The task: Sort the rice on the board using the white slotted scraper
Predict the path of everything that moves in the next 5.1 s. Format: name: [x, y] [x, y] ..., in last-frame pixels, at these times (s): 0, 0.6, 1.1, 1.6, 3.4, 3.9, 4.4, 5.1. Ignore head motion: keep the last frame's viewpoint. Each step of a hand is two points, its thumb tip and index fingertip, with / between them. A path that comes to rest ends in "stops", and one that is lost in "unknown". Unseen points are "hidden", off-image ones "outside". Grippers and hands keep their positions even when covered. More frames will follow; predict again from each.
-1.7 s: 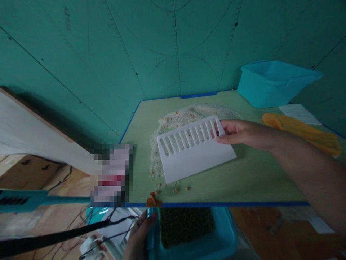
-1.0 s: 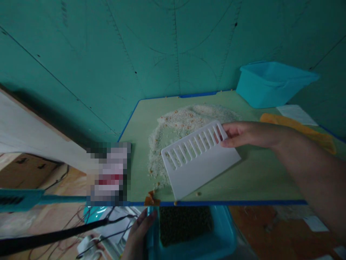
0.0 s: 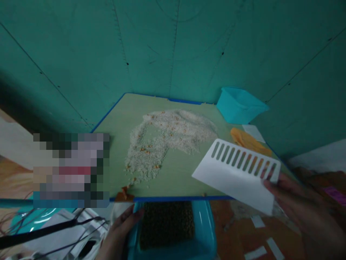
left hand: [148, 211]/[146, 201] [129, 230]/[129, 218] outside/[111, 258] outside unknown
right hand: [259, 177]/[249, 166] [233, 170]/[229, 162] [238, 175]/[231, 163] [250, 184]/[238, 167] [192, 156]/[190, 153] [188, 156]/[187, 154] [187, 158]/[186, 155] [194, 155]/[193, 155]

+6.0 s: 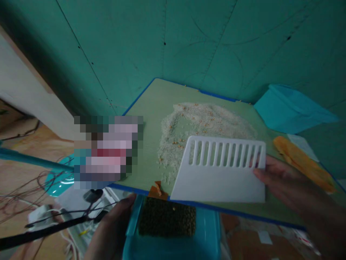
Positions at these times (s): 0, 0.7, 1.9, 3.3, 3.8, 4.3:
left hand: [140, 207]/[135, 199] [143, 205]/[139, 197] [148, 200]/[145, 195] [145, 201]/[141, 197] [146, 200]/[142, 197] [145, 200]/[145, 194]
right hand: [249, 166]/[238, 160] [262, 155]/[256, 149] [256, 168]/[249, 166] [271, 180]/[262, 174] [265, 184]/[253, 177] unknown

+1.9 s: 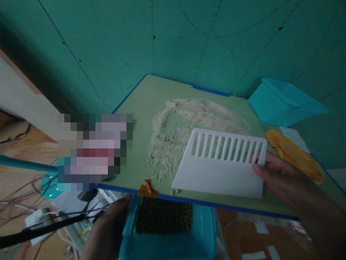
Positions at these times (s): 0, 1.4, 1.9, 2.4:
right hand: [246, 163]/[241, 161] [260, 174]/[253, 168] [254, 178]/[245, 171] unknown

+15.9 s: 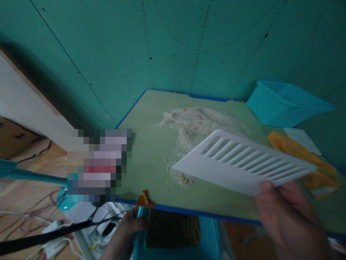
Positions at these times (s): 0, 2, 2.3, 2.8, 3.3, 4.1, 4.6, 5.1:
right hand: [262, 177]/[258, 162] [270, 202]/[262, 180] [285, 197]/[281, 176] [276, 194]/[267, 177] [264, 190]/[259, 172] [271, 193]/[273, 173] [268, 194]/[262, 175] [268, 199]/[261, 178]

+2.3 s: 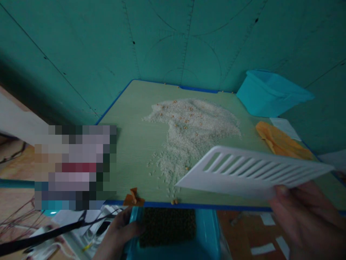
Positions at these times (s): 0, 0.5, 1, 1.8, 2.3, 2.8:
left hand: [144, 226]/[146, 217] [144, 225]/[139, 227] [144, 228]/[146, 221] [145, 226]/[144, 222] [147, 226]/[147, 220] [148, 226]/[147, 218]
right hand: [271, 184]/[267, 164] [263, 181]/[255, 166] [252, 178]/[247, 161] [259, 181]/[261, 162] [256, 182]/[250, 164] [256, 187]/[250, 167]

